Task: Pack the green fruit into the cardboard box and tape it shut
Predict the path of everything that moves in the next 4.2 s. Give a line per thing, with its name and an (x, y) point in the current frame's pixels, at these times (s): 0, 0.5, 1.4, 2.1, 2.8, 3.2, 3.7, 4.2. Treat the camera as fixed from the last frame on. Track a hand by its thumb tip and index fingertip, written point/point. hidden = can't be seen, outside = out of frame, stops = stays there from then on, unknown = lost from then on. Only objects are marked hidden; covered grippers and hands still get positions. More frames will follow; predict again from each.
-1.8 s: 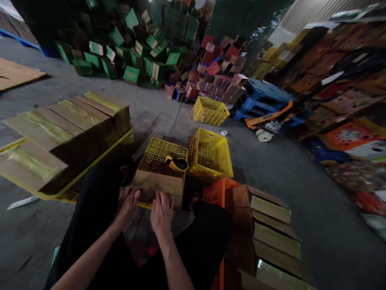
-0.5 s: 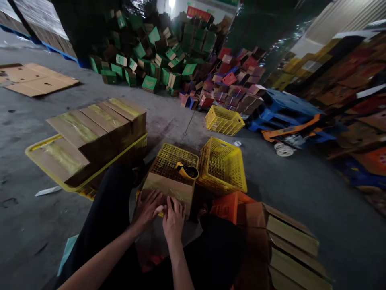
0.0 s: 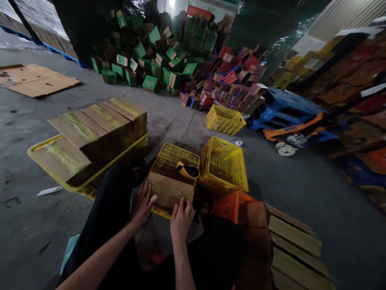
left hand: (154, 196)/(151, 183) (152, 195)/(155, 187) (156, 196)/(154, 186) (188, 210)/(189, 195) (161, 191)/(160, 178) (156, 185)/(153, 175) stops
right hand: (178, 205)/(181, 197) (154, 199)/(152, 188) (182, 200)/(190, 191) (183, 203)/(190, 193) (184, 200)/(191, 192) (178, 199)/(188, 192) (156, 198)/(159, 185) (182, 202)/(191, 194)

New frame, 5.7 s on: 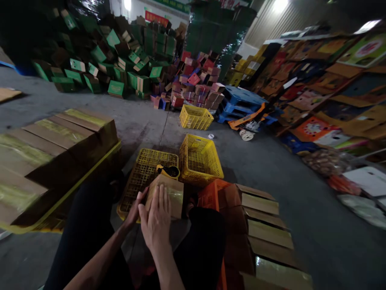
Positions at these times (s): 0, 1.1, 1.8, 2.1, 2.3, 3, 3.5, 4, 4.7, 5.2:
left hand: (141, 196)/(149, 188) (143, 209)/(149, 192) (152, 215)/(158, 198) (152, 217)/(157, 198) (152, 219)/(157, 198) (147, 211)/(148, 192) (147, 209)/(150, 191) (154, 200)/(155, 186) (158, 206)/(157, 188) (158, 206)/(157, 187)
right hand: (141, 206)/(157, 186) (165, 212)/(171, 195) (158, 211)/(159, 197) (156, 212)/(157, 199) (161, 211)/(163, 196) (177, 213)/(174, 201) (171, 206)/(172, 192) (167, 200)/(171, 186) stops

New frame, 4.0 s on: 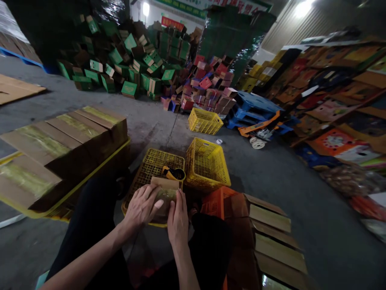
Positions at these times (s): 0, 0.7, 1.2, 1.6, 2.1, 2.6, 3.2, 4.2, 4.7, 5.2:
left hand: (160, 202)/(162, 188) (163, 208)/(163, 190) (163, 208)/(164, 189) (152, 204)/(150, 183) (148, 206)/(148, 184) (153, 212)/(151, 187) (158, 211)/(152, 187) (149, 207)/(145, 186) (141, 197)/(143, 188) (131, 196)/(135, 189)
right hand: (172, 203)/(178, 189) (173, 204)/(178, 190) (173, 204)/(176, 190) (173, 205)/(177, 190) (157, 196)/(159, 184) (167, 196)/(172, 183) (177, 206)/(182, 193) (183, 213)/(175, 202) (161, 214)/(161, 198) (135, 214)/(137, 201)

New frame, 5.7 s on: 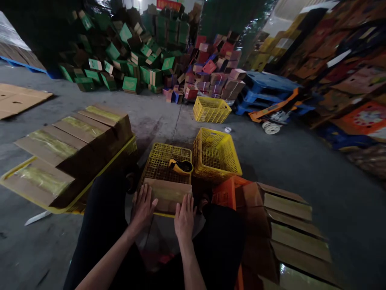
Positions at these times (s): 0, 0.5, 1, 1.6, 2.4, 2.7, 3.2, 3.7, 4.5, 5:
left hand: (155, 200)/(151, 187) (168, 200)/(167, 188) (182, 203)/(187, 195) (179, 203)/(182, 193) (152, 193)/(148, 181) (147, 190)/(147, 181) (144, 190)/(147, 181) (152, 196)/(147, 182) (154, 204)/(143, 188) (170, 216)/(168, 198)
right hand: (180, 204)/(186, 194) (182, 205)/(185, 194) (184, 208)/(186, 196) (186, 202)/(187, 192) (176, 199)/(182, 190) (155, 198)/(159, 186) (152, 208)/(152, 195) (186, 210)/(193, 204) unknown

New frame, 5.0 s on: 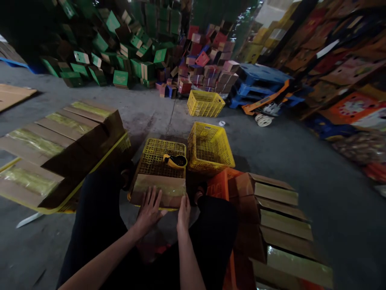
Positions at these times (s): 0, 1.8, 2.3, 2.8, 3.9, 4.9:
small taped brown cardboard box: (159, 192) (159, 190) (159, 190) (160, 191) (168, 186) (159, 179)
left hand: (164, 208)/(162, 191) (143, 188)/(137, 177) (128, 183)/(133, 181) (137, 186)/(137, 179) (146, 187)/(151, 179) (151, 192)/(153, 176)
right hand: (184, 196)/(185, 194) (163, 190)/(171, 181) (133, 190)/(133, 179) (179, 194)/(188, 190) (154, 194)/(162, 177) (172, 193)/(173, 180)

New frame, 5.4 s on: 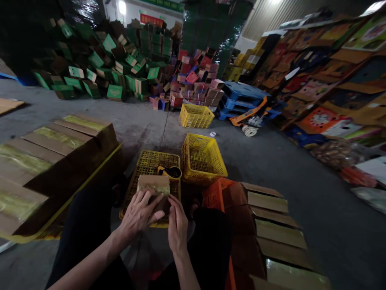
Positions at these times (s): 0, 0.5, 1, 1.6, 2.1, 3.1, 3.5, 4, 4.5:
left hand: (162, 212)/(164, 194) (161, 225)/(162, 195) (147, 205)/(146, 192) (147, 202)/(147, 186) (152, 206)/(150, 183) (152, 203)/(144, 180) (152, 204)/(144, 181) (152, 204)/(144, 181) (153, 205)/(147, 182)
right hand: (173, 207)/(167, 198) (170, 205)/(166, 195) (163, 194)/(164, 184) (149, 193)/(147, 183) (164, 193)/(164, 182) (170, 196)/(169, 185) (169, 210)/(169, 197) (169, 209)/(167, 196) (167, 195)/(166, 184)

